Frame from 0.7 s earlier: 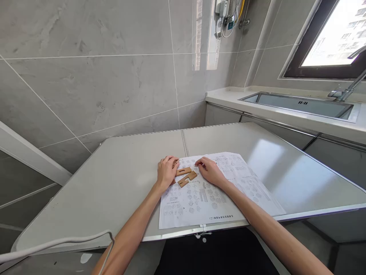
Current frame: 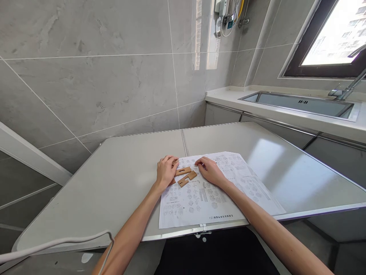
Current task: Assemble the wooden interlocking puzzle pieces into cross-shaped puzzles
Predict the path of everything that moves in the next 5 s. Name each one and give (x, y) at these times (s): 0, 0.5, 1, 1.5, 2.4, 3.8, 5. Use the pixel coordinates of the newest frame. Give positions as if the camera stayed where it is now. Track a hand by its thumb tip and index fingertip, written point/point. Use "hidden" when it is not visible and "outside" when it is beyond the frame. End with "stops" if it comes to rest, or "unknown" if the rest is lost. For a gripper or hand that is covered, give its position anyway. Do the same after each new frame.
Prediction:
left hand: (177, 163)/(179, 160) (177, 164)/(179, 161) (177, 164)/(178, 161) (183, 162)/(185, 158) (201, 174)/(193, 154) (199, 177)/(199, 160) (200, 174)/(194, 157)
right hand: (201, 164)/(196, 167) (201, 165)/(196, 167) (200, 165)/(196, 167) (200, 161)/(197, 163) (199, 156)/(189, 162) (203, 152)/(199, 156) (203, 153)/(203, 156)

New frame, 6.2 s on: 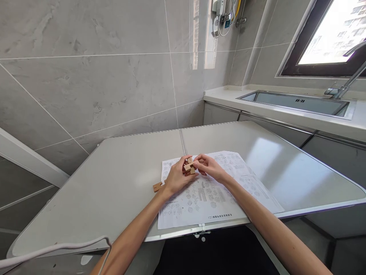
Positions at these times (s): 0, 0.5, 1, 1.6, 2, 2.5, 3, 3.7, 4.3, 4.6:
left hand: (198, 174)/(194, 158) (199, 173)/(193, 157) (197, 172)/(192, 156) (197, 173)/(192, 156) (196, 171)/(191, 152) (193, 163)/(194, 163) (193, 166)/(194, 164) (198, 169)/(198, 170) (196, 167)/(192, 163) (195, 165)/(194, 160)

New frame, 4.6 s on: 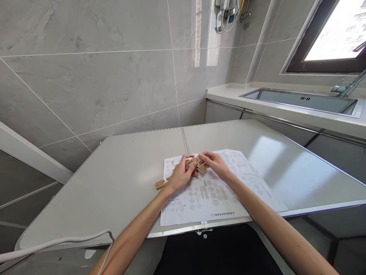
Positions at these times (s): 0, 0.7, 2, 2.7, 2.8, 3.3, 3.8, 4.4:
notched wooden block: hidden hidden (205, 155) (200, 160) (199, 161) hidden hidden hidden
left hand: (197, 163)/(196, 158) (197, 162)/(196, 159) (191, 157)/(189, 155) (191, 157)/(189, 155) (191, 158)/(189, 156) (192, 159)/(190, 155) (198, 167)/(192, 150) (196, 168)/(194, 153)

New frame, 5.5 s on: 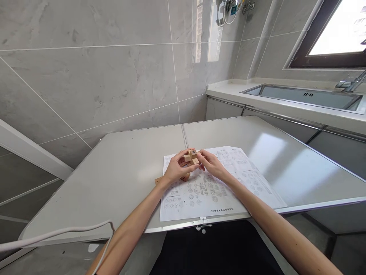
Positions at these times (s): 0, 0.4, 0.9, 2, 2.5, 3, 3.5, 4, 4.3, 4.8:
chunky wooden burr puzzle: (192, 157) (194, 162) (221, 144) (234, 147) stops
flat wooden piece with closed slot: hidden hidden hidden (183, 162) (183, 162) (183, 162) (182, 163) (183, 160) (183, 160) (180, 154)
flat wooden piece with notched slot: (186, 176) (186, 176) (186, 176) (186, 176) (192, 171) (190, 172) (189, 169) stops
left hand: (198, 166)/(195, 150) (201, 171)/(198, 152) (199, 169)/(199, 157) (175, 153)/(177, 155) (174, 155)/(174, 158) (180, 159)/(174, 170) (178, 157)/(174, 162) (179, 163)/(172, 164) (181, 162)/(176, 163) (178, 156)/(176, 159)
right hand: (197, 154)/(198, 162) (198, 156)/(207, 167) (218, 145)/(220, 147) (196, 157)/(197, 162) (191, 167)/(190, 167) (196, 169)/(187, 168) (193, 170)/(188, 168) (191, 169)/(189, 166) stops

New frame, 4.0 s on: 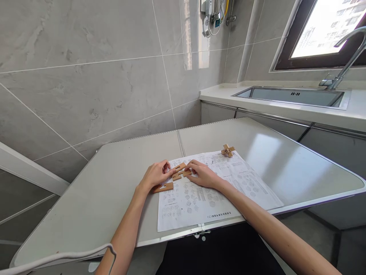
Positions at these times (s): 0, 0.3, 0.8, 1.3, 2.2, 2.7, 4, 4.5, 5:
flat wooden piece with closed slot: (178, 168) (178, 168) (175, 162) (174, 159) (176, 154) (176, 154) (184, 161) stops
flat wooden piece with notched slot: (181, 176) (181, 175) (181, 176) (182, 175) (183, 159) (185, 159) (184, 159) stops
left hand: (175, 170)/(169, 172) (177, 169)/(173, 171) (174, 163)/(172, 166) (173, 160)/(174, 162) (172, 156)/(175, 156) (176, 159)/(177, 154) (183, 168)/(186, 159) (184, 168)/(186, 162) (183, 167)/(185, 163)
right hand: (188, 176)/(186, 173) (186, 176)/(186, 172) (186, 177)/(187, 174) (187, 177)/(189, 173) (189, 163)/(193, 168) (189, 162)/(195, 168) (189, 163)/(194, 168) (188, 165)/(190, 168) (188, 165)/(189, 167)

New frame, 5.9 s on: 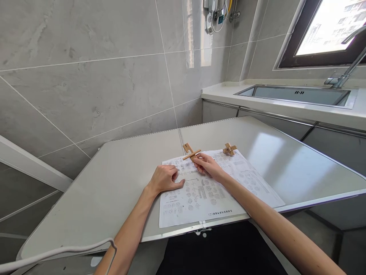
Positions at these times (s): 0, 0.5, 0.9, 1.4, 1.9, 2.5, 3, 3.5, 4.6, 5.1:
flat wooden piece with closed slot: (192, 154) (191, 156) (190, 157) (189, 157) (190, 156) (194, 154) (195, 155) (196, 157) (194, 164) (187, 165)
flat wooden piece with side notch: (167, 172) (167, 161) (159, 170) (167, 158) (179, 156) (184, 156) (187, 158) (188, 158) (191, 162) (193, 164)
left hand: (182, 180)/(173, 181) (173, 158)/(168, 164) (154, 153)/(160, 160) (161, 152)/(163, 153) (174, 158)/(175, 154) (177, 158)/(175, 154) (180, 158)/(177, 156) (180, 159)/(178, 155) (185, 160)/(185, 166) (186, 162)/(186, 167)
right hand: (193, 158)/(196, 162) (192, 159)/(194, 163) (191, 160)/(193, 164) (190, 160)/(193, 164) (192, 161)/(195, 164) (193, 159)/(196, 163) (193, 159)/(194, 162) (193, 163)/(193, 164) (192, 169)/(196, 173) (191, 171)/(197, 175)

